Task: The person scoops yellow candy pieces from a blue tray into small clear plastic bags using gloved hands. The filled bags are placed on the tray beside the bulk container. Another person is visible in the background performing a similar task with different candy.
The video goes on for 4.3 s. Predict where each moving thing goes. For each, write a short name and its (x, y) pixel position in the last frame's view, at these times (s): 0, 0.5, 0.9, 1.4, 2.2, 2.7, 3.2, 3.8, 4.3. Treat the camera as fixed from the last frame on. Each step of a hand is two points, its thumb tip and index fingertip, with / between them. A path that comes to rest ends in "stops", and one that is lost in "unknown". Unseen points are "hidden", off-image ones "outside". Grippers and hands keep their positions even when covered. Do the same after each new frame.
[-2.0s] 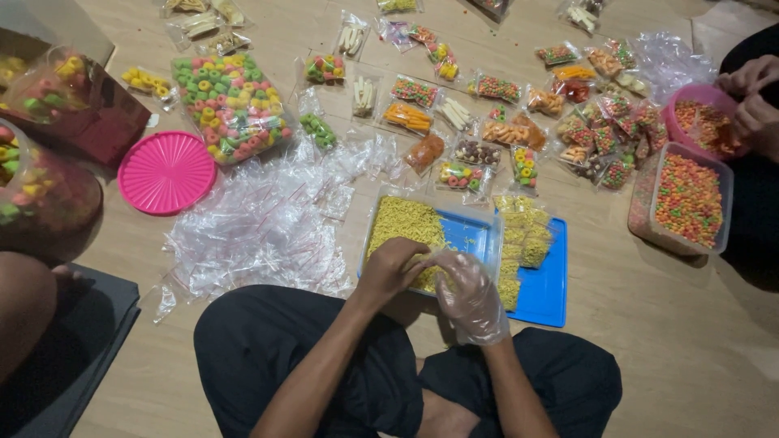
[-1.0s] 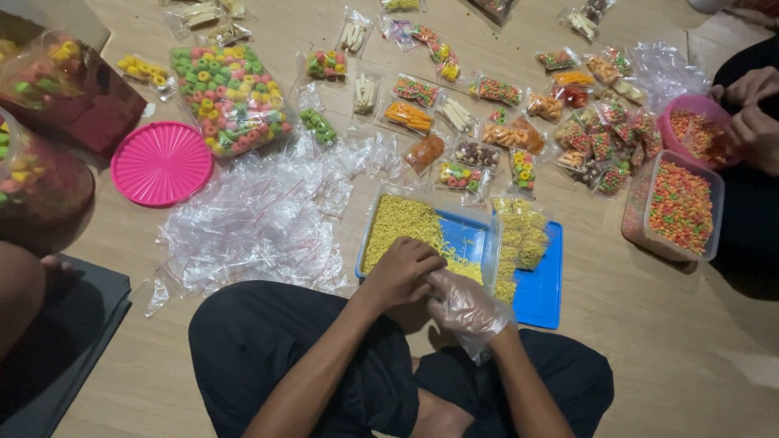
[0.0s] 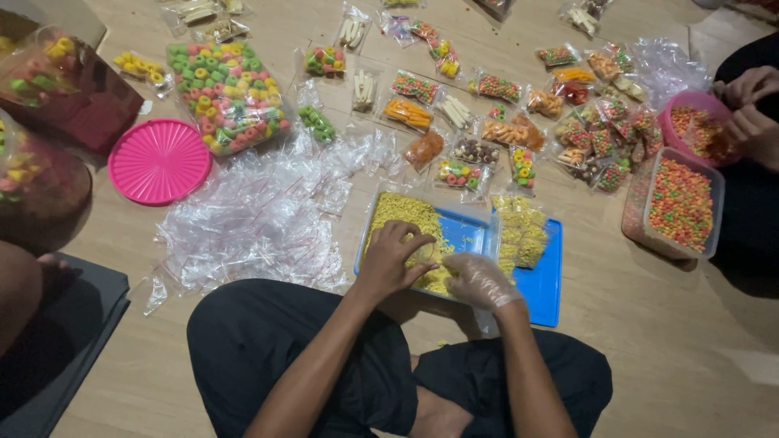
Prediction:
left hand: (431, 267)/(433, 241) (428, 271)/(433, 240) (433, 274)/(439, 244) (442, 276)/(444, 243) (445, 276)/(444, 241) (448, 276)/(445, 241) (439, 256)/(423, 230) stops
right hand: (447, 283)/(442, 267) (452, 271)/(446, 261) (446, 257)/(442, 246) (443, 257)/(438, 246) (441, 255)/(438, 242) (449, 252)/(439, 239) (445, 251)/(442, 242) (429, 276)/(432, 264) (441, 275)/(436, 268)

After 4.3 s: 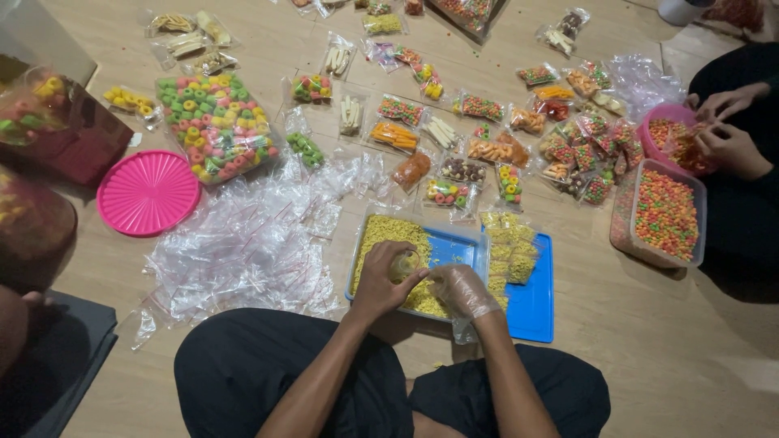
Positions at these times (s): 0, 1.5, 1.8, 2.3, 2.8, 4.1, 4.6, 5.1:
small clear plastic bag of yellow candy: (405, 264) (407, 266) (417, 272) (417, 272) (418, 272) (417, 276) (422, 278) (425, 278)
left hand: (428, 272)/(414, 249) (426, 277)/(415, 251) (429, 286)/(426, 256) (426, 287)/(423, 254) (431, 286)/(423, 254) (429, 284)/(427, 253) (432, 288)/(433, 257) (433, 294)/(438, 258)
right hand: (433, 288)/(429, 281) (441, 281)/(436, 271) (438, 270)/(435, 260) (429, 267)/(421, 258) (434, 265)/(424, 256) (418, 280)/(413, 275) (431, 289)/(426, 281) (423, 282)/(422, 272)

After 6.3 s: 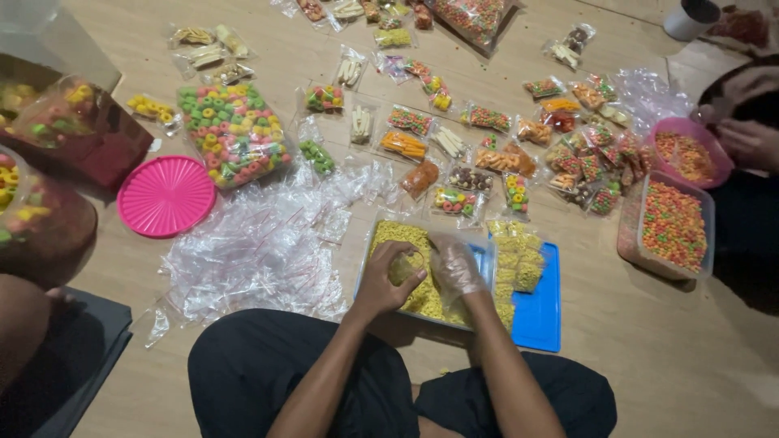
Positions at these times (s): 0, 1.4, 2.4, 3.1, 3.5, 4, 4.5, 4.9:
small clear plastic bag of yellow candy: (405, 266) (408, 266) (409, 266) (412, 271) (413, 269) (421, 271) (413, 267) (411, 267)
right hand: (431, 255)/(427, 242) (443, 264)/(432, 242) (452, 286)/(446, 283) (448, 299)/(442, 295) (447, 279)/(444, 269) (441, 269)/(424, 260) (447, 257)/(446, 251) (435, 278)/(431, 268)

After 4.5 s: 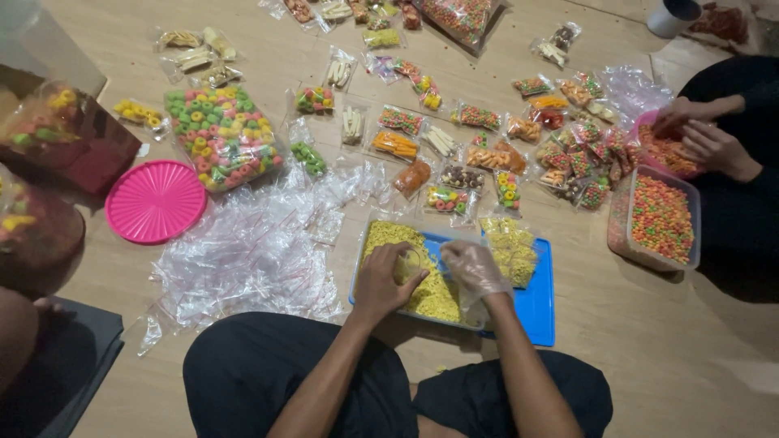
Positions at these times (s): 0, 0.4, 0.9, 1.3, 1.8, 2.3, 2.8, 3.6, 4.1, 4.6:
right hand: (442, 255)/(441, 249) (431, 276)/(426, 266) (433, 287)/(428, 278) (433, 280)/(431, 270) (426, 276)/(420, 263) (425, 271)/(419, 257) (421, 268)/(413, 255) (417, 277)/(410, 275) (431, 253)/(428, 250) (429, 291)/(431, 284)

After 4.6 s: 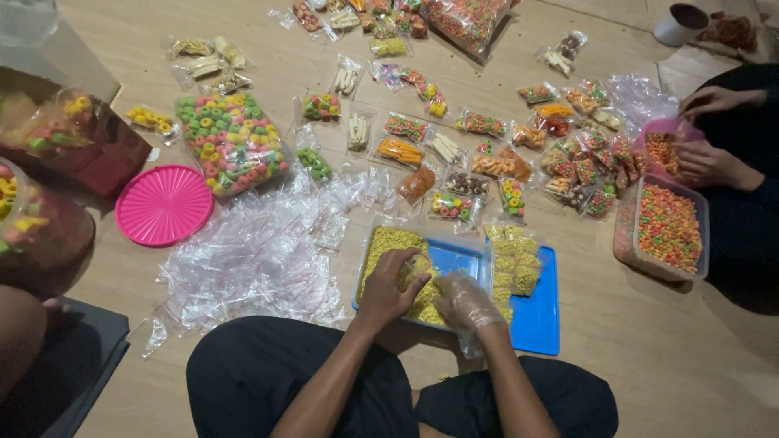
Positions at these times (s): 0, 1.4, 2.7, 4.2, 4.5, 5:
small clear plastic bag of yellow candy: (413, 270) (416, 270) (411, 277) (419, 288) stops
left hand: (430, 277)/(420, 250) (430, 284)/(424, 255) (422, 280)/(411, 258) (433, 301)/(438, 271) (429, 298)/(429, 272) (427, 295)/(427, 262)
right hand: (434, 296)/(437, 290) (437, 277)/(437, 270) (423, 273)/(410, 264) (423, 281)/(414, 272) (423, 280)/(415, 273) (418, 280)/(416, 278)

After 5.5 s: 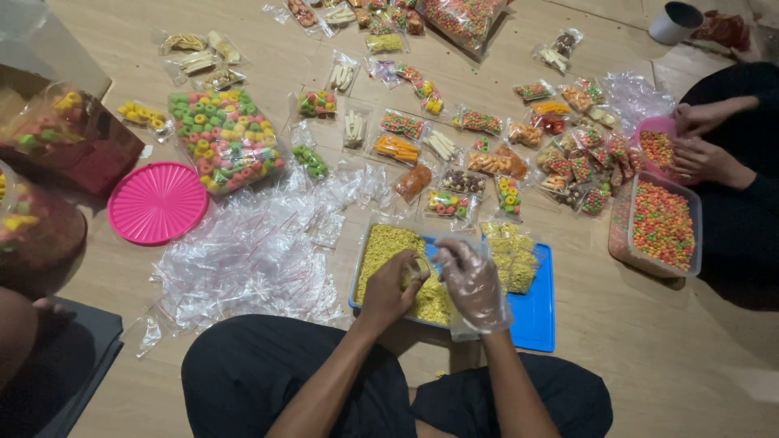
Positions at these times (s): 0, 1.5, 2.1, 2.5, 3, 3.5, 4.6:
left hand: (427, 277)/(417, 254) (428, 276)/(418, 255) (428, 278)/(419, 256) (430, 290)/(428, 262) (432, 288)/(426, 262) (433, 286)/(425, 262) (432, 299)/(430, 276)
right hand: (443, 247)/(437, 243) (439, 296)/(435, 288) (438, 277)/(435, 269) (432, 269)/(431, 258) (437, 267)/(424, 256) (437, 264)/(424, 254) (426, 275)/(425, 267)

